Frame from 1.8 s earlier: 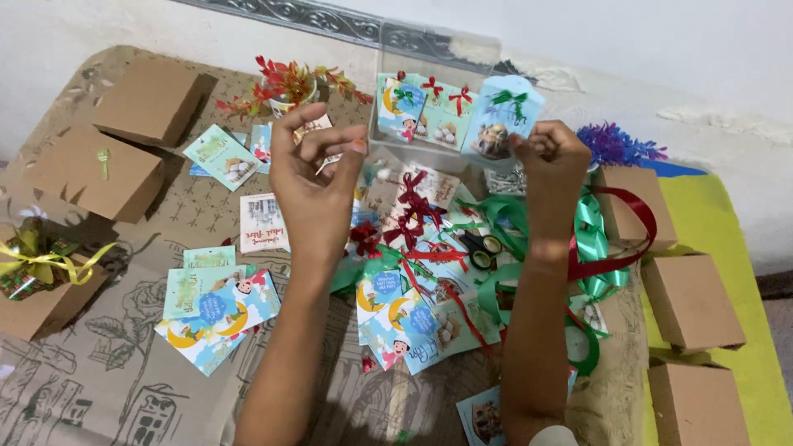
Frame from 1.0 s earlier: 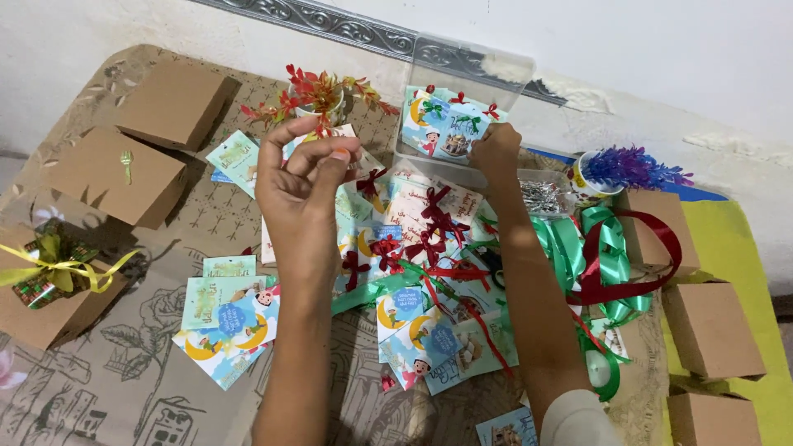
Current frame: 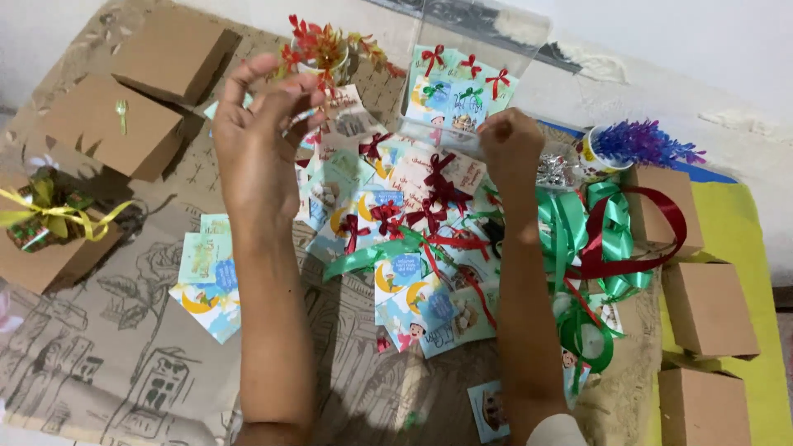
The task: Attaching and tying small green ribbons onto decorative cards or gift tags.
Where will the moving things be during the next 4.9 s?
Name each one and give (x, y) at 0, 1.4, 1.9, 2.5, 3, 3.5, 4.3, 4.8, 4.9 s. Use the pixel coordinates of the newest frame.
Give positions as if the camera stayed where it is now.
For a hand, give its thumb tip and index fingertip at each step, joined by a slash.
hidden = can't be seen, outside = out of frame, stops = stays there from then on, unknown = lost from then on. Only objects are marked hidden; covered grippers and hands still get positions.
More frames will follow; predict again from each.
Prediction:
blue cartoon card with crescent moon: hidden (391, 179) (408, 154) (453, 163) (462, 172) (463, 176) (467, 242) (450, 255) (450, 255)
left hand: (293, 88)/(272, 62) (366, 143)/(357, 131) (376, 145)/(367, 131) (434, 143)/(430, 148) (449, 149)/(449, 144) (448, 146)/(451, 139) (454, 216)/(471, 198) (428, 234)/(432, 223) (407, 212)/(412, 191)
right hand: (494, 124)/(483, 129) (409, 175)/(404, 170) (429, 148)/(431, 147) (480, 141)/(483, 126) (483, 143)/(483, 141) (483, 140)/(480, 131) (532, 160)/(528, 162) (536, 160)/(533, 163) (536, 158)/(535, 160)

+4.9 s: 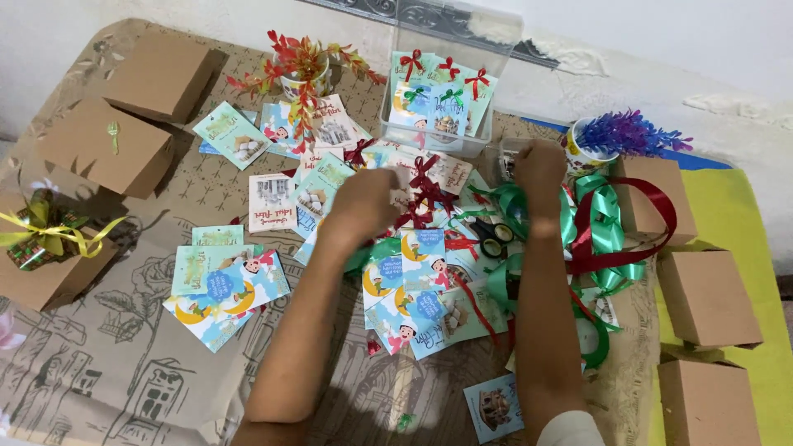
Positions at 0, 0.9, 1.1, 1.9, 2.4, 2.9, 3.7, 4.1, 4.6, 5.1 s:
small green ribbon bow: hidden hidden hidden hidden hidden (447, 142) (446, 161) (445, 159) (450, 155) (453, 153)
small silver pin: hidden (530, 116) hidden hidden hidden (431, 127) hidden hidden hidden hidden
left hand: (394, 214)/(399, 193) (379, 212)/(373, 194) (374, 197)/(366, 184) (361, 147)/(357, 148) (361, 146)/(357, 149) (405, 145)/(408, 126) (442, 157)/(445, 145) (441, 152)/(441, 138) (449, 151)/(445, 134) (448, 150)/(445, 135)
right hand: (526, 153)/(525, 155) (540, 128)/(542, 112) (499, 126)/(495, 134) (366, 260)/(355, 249) (360, 258)/(359, 262) (447, 154)/(446, 159) (464, 145)/(457, 144) (461, 151)/(454, 154) (447, 163)/(446, 166) (464, 154)/(459, 143)

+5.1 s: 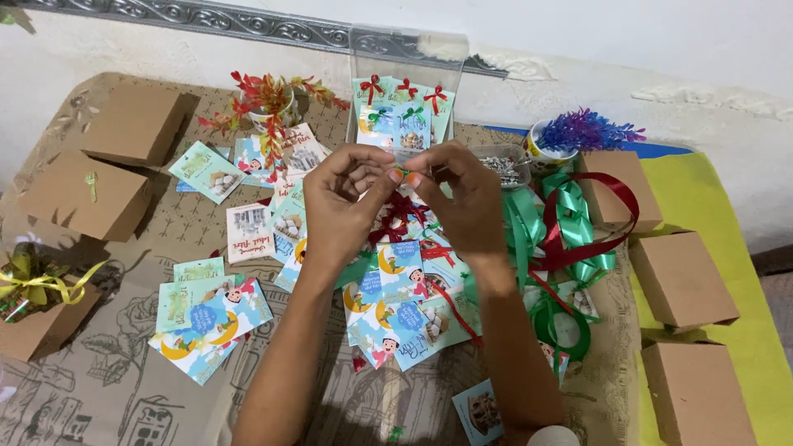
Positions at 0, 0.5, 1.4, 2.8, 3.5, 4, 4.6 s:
left hand: (398, 171)/(393, 157) (399, 172)/(392, 158) (397, 188)/(391, 159) (397, 189)/(387, 160) (396, 184)/(381, 156) (400, 186)/(386, 158) (392, 177)/(384, 147)
right hand: (412, 172)/(407, 163) (420, 171)/(412, 164) (410, 183)/(408, 181) (412, 186)/(408, 181) (431, 171)/(419, 159) (417, 176)/(407, 175) (420, 166)/(414, 168)

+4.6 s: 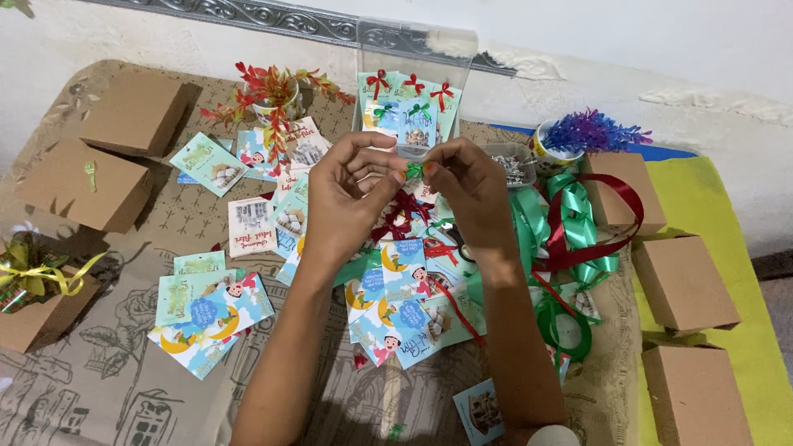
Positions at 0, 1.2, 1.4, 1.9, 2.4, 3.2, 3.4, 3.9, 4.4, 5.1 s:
small green ribbon bow: (414, 171) (407, 183) (410, 184) (404, 179) (408, 172) (399, 177) (399, 178) (405, 180) stops
left hand: (401, 174)/(394, 144) (403, 191)/(398, 148) (407, 191)/(404, 150) (408, 185)/(404, 147) (407, 178)/(396, 140) (400, 188)/(390, 147) (403, 193)/(394, 149) (409, 195)/(404, 151) (406, 197)/(405, 153) (414, 196)/(408, 150)
right hand: (429, 164)/(423, 166) (442, 167)/(430, 160) (426, 175)/(414, 173) (423, 180)/(415, 179) (424, 178)/(419, 175) (428, 175)/(415, 167) (420, 180)/(407, 180) (432, 175)/(415, 172) (428, 185)/(415, 186) (424, 190)/(421, 188)

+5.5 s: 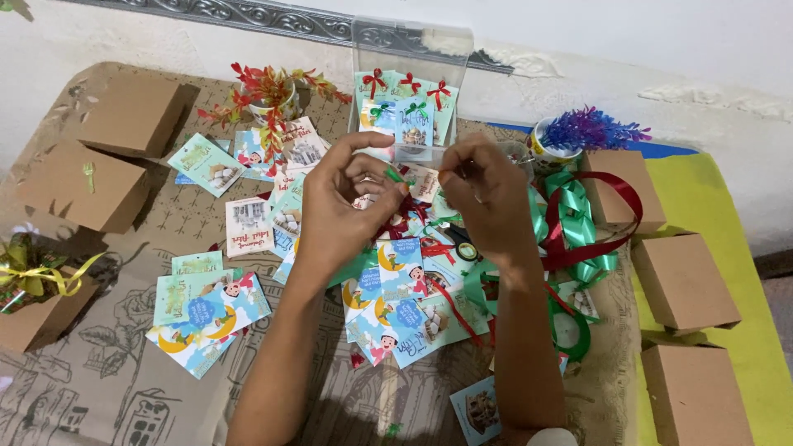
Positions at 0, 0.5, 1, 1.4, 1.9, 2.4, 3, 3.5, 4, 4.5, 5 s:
small green ribbon bow: (395, 176) (405, 176) (404, 166) (408, 172) (406, 179) (407, 174) (404, 175) (397, 177) (392, 158) (401, 159) (401, 162)
left hand: (402, 191)/(391, 142) (410, 186)/(405, 158) (402, 174)/(395, 167) (397, 168)/(393, 151) (409, 188)/(410, 169) (404, 180)/(403, 166) (399, 180)/(398, 171) (395, 179)/(398, 180) (385, 167)/(381, 155) (391, 168)/(387, 156) (390, 172)/(383, 162)
right hand: (448, 174)/(441, 173) (424, 169)/(412, 173) (418, 172)/(412, 168) (428, 171)/(420, 176) (424, 171)/(416, 175) (422, 171)/(414, 169) (411, 176)/(406, 171) (403, 181)/(402, 175) (432, 168)/(437, 147) (403, 174)/(402, 171) (412, 175)/(408, 167)

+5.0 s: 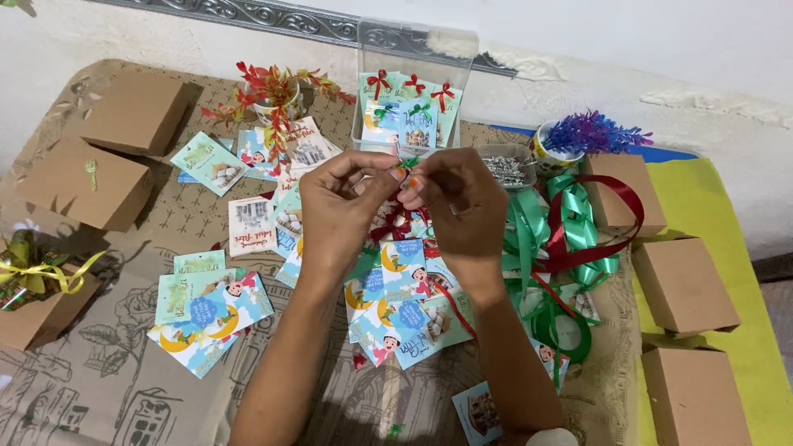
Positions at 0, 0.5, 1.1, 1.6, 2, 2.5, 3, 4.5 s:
small green ribbon bow: (409, 164) (411, 165) (404, 165) (415, 188) (418, 190) (411, 179) (410, 173) (414, 171)
left hand: (398, 174)/(391, 163) (404, 173)/(395, 162) (382, 167)/(373, 153) (402, 187)/(394, 160) (405, 188)/(392, 163) (398, 177)/(381, 158) (404, 179)/(387, 145) (404, 177)/(384, 136)
right hand: (420, 177)/(416, 168) (416, 178)/(423, 172) (410, 192)/(406, 185) (419, 197)/(417, 159) (419, 190)/(409, 161) (416, 180)/(405, 167) (417, 172)/(408, 163) (416, 172)/(409, 175)

